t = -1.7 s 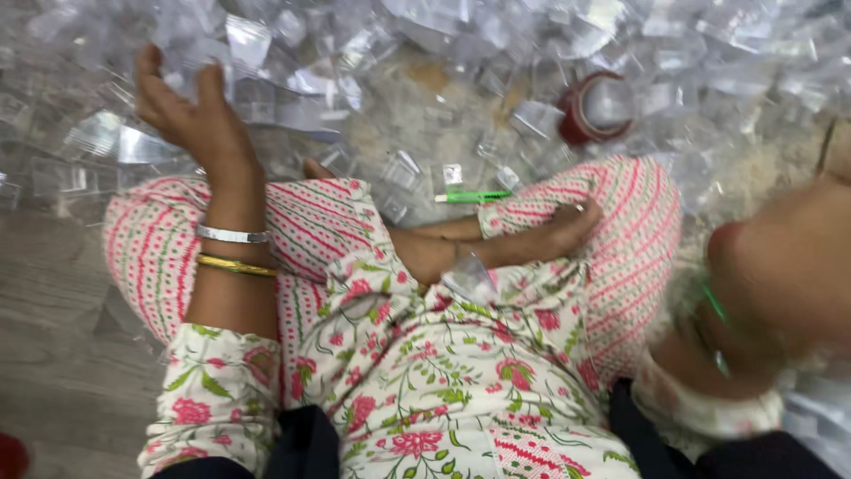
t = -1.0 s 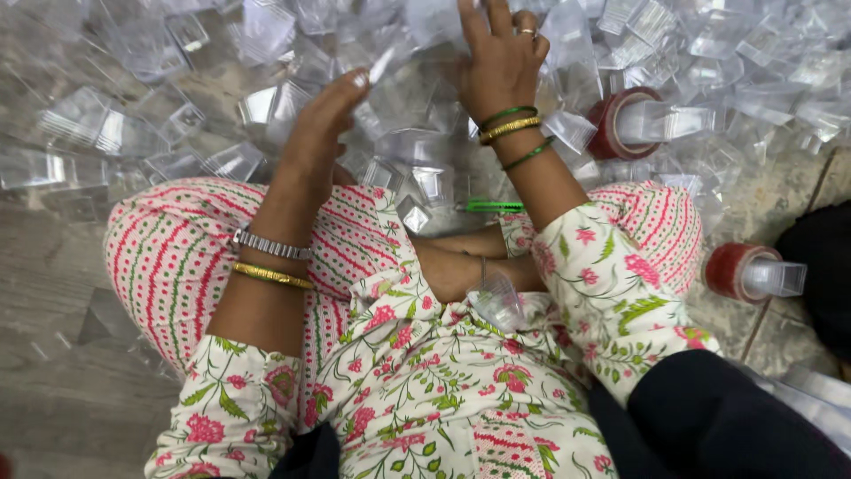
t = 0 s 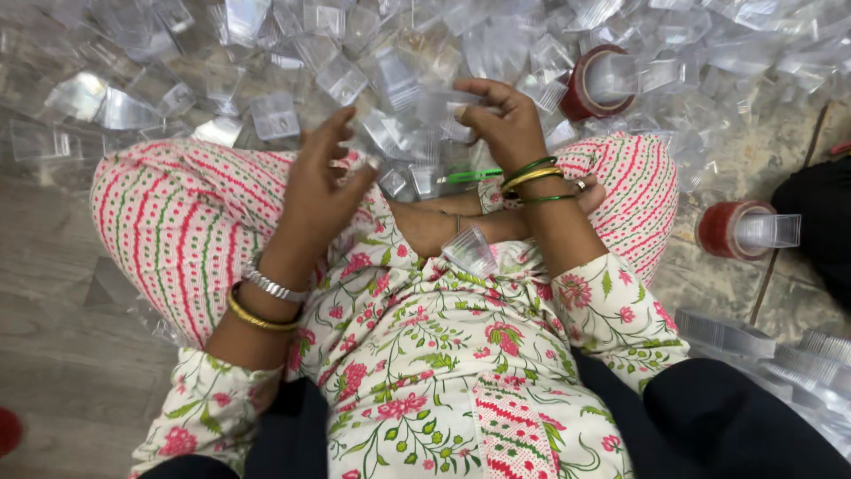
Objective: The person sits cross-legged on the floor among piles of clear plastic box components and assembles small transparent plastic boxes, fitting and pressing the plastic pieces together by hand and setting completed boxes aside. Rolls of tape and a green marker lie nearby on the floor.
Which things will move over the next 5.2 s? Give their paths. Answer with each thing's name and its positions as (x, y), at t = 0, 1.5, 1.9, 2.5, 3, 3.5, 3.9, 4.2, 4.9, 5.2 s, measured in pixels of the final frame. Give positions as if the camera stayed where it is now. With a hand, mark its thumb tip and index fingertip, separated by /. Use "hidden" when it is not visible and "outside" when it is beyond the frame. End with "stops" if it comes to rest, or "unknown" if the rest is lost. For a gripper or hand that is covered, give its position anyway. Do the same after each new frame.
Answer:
stack of clear plastic boxes: (445, 109) (402, 164) (405, 184) (349, 154) (353, 157) (372, 154) (378, 155) (380, 155) (360, 141) (361, 141)
clear plastic box: hidden hidden hidden hidden (423, 89) (437, 117) (435, 126) (436, 136) hidden hidden
left hand: (377, 168)/(351, 106) (418, 194)/(406, 135) (413, 199)/(410, 140) (343, 102)/(348, 121) (356, 111)/(355, 126) (394, 143)/(394, 129) (409, 167)/(401, 115) (411, 172)/(402, 109) (354, 98)/(351, 81) (349, 96)/(361, 90)
right hand: (461, 114)/(457, 88) (438, 155)/(431, 155) (425, 180)/(413, 179) (389, 118)/(383, 94) (430, 75)/(435, 60) (455, 111)/(448, 96) (448, 118)/(445, 106) (448, 115)/(444, 112) (488, 117)/(488, 111) (460, 140)/(434, 130)

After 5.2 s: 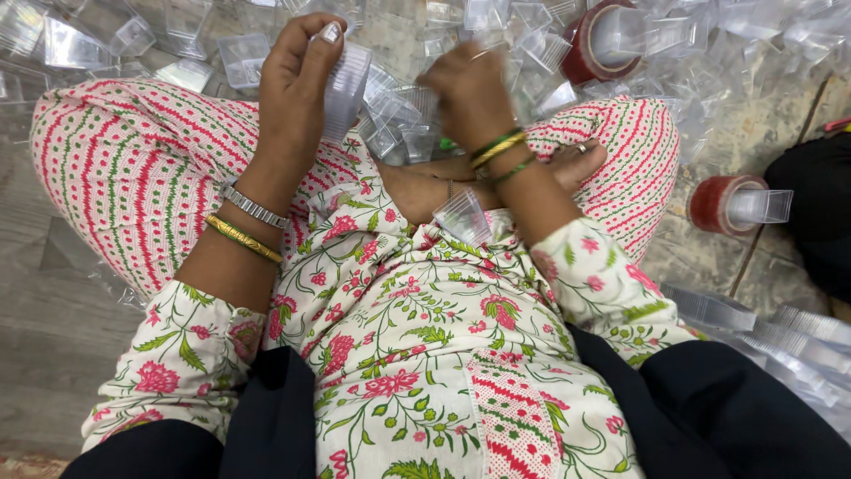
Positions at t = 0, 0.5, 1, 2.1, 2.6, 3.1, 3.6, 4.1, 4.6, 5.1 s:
stack of clear plastic boxes: (343, 88) (350, 92) (393, 116) (398, 116) (401, 118) (399, 123) (343, 77) (326, 77) (319, 70) (327, 74)
left hand: (329, 32)/(344, 28) (345, 44)/(351, 30) (398, 127)/(404, 60) (405, 123)/(396, 80) (407, 123)/(417, 65) (403, 125)/(415, 66) (320, 31)/(317, 0) (293, 22)/(303, 0) (279, 9)/outside (300, 23)/outside
right hand: (452, 96)/(424, 83) (408, 88)/(405, 77) (451, 89)/(439, 79) (441, 88)/(433, 83) (440, 87)/(433, 73) (434, 83)/(427, 67) (500, 63)/(500, 55) (424, 75)/(416, 69) (426, 113)/(416, 103) (441, 62)/(440, 42)

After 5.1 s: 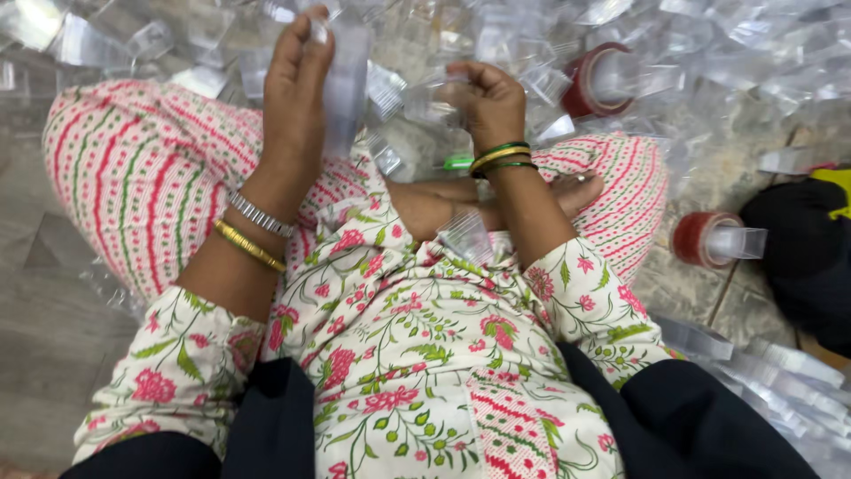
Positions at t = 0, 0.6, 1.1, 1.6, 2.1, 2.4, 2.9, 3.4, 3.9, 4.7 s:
stack of clear plastic boxes: (343, 90) (395, 129) (389, 121) (387, 125) (391, 131) (395, 132) (393, 134) (386, 131) (391, 133) (395, 129)
left hand: (322, 41)/(326, 14) (397, 110)/(410, 66) (356, 64)/(397, 70) (370, 76)/(389, 93) (375, 86)/(396, 100) (378, 88)/(402, 98) (370, 80)/(396, 70) (366, 76)/(388, 66) (370, 83)/(400, 88) (373, 79)/(396, 50)
right hand: (451, 85)/(450, 67) (469, 92)/(475, 83) (470, 103)/(471, 91) (480, 85)/(482, 58) (457, 108)/(450, 84) (477, 99)/(472, 73) (634, 74)/(636, 54) (477, 127)/(495, 120) (503, 63)/(506, 53) (419, 179)/(442, 65)

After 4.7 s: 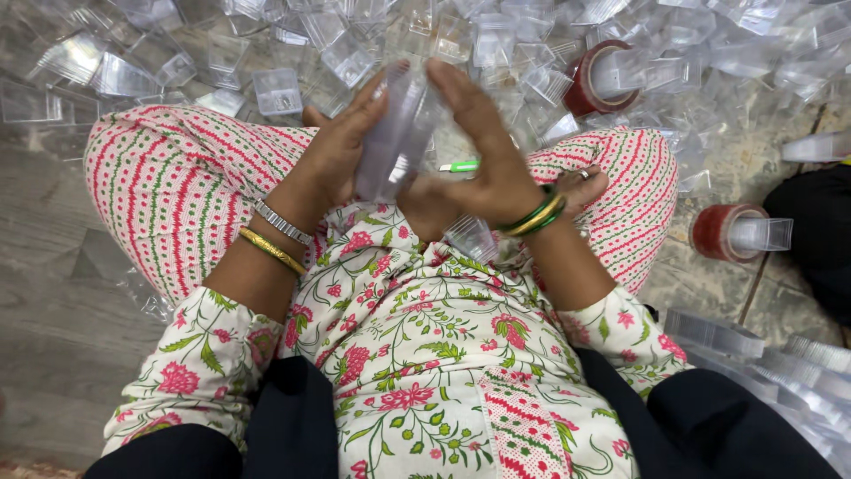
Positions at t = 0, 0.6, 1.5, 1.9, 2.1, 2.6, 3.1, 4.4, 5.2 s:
stack of clear plastic boxes: (398, 136) (537, 96) (709, 298) (712, 312) stops
short stack of clear plastic boxes: (471, 238) (471, 238) (471, 238) (470, 231) (485, 167) hidden hidden hidden hidden
left hand: (379, 91)/(401, 64) (302, 50)/(374, 79) (310, 56)/(353, 72) (342, 70)/(361, 80) (384, 139)/(387, 127) (330, 153)/(325, 151) (348, 211)/(318, 182) (413, 147)/(412, 62) (420, 144)/(424, 82)
right hand: (426, 185)/(442, 73) (619, 101)/(529, 62) (762, 296)/(727, 275) (484, 250)/(483, 202) (471, 204)/(501, 130) (485, 243)/(479, 218) (484, 226)/(488, 158) (444, 106)/(439, 71) (446, 100)/(434, 84)

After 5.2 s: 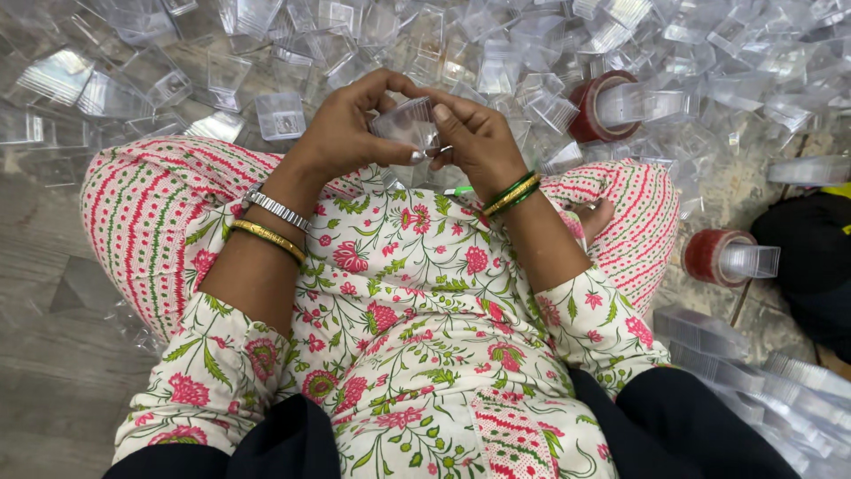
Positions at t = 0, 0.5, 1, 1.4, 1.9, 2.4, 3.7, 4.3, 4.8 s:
stack of clear plastic boxes: (406, 126) (412, 128) (378, 101) (390, 112) (401, 130) (370, 103) (366, 117) (393, 137) (379, 135)
left hand: (414, 159)/(419, 97) (412, 159)/(417, 100) (401, 90)/(378, 65) (405, 119)/(387, 116) (416, 156)/(419, 84) (343, 40)/(370, 75) (377, 77)/(368, 85) (412, 128)/(414, 98) (401, 102)/(398, 103)
right hand: (441, 116)/(429, 98) (448, 122)/(444, 110) (469, 130)/(462, 108) (460, 120)/(456, 100) (437, 134)/(422, 114) (477, 141)/(478, 114) (451, 86)/(458, 80) (434, 98)/(434, 98) (487, 86)/(488, 81)

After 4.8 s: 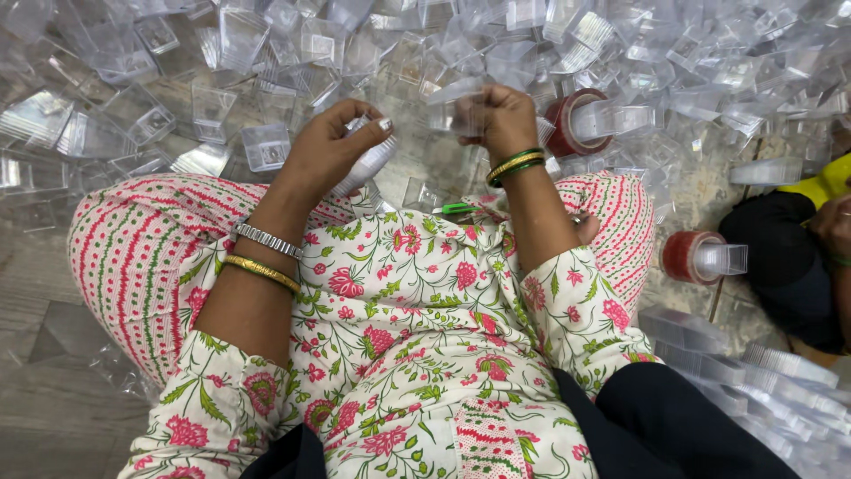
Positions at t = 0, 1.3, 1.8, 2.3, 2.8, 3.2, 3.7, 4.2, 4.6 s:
stack of clear plastic boxes: (364, 157) (312, 109) (318, 112) (334, 134) (350, 140) (322, 118) (333, 122) (339, 133) (361, 145)
left hand: (385, 125)/(382, 126) (281, 63)/(279, 55) (289, 61)/(293, 54) (322, 81)/(326, 83) (354, 104)/(354, 73) (293, 68)/(291, 46) (310, 68)/(309, 54) (326, 80)/(326, 72) (374, 114)/(358, 74)
right hand: (466, 105)/(467, 100) (363, 135)/(346, 84) (446, 109)/(438, 95) (400, 126)/(402, 106) (430, 85)/(418, 62) (397, 80)/(386, 44) (432, 96)/(418, 87) (407, 97)/(409, 85) (397, 93)/(383, 91)

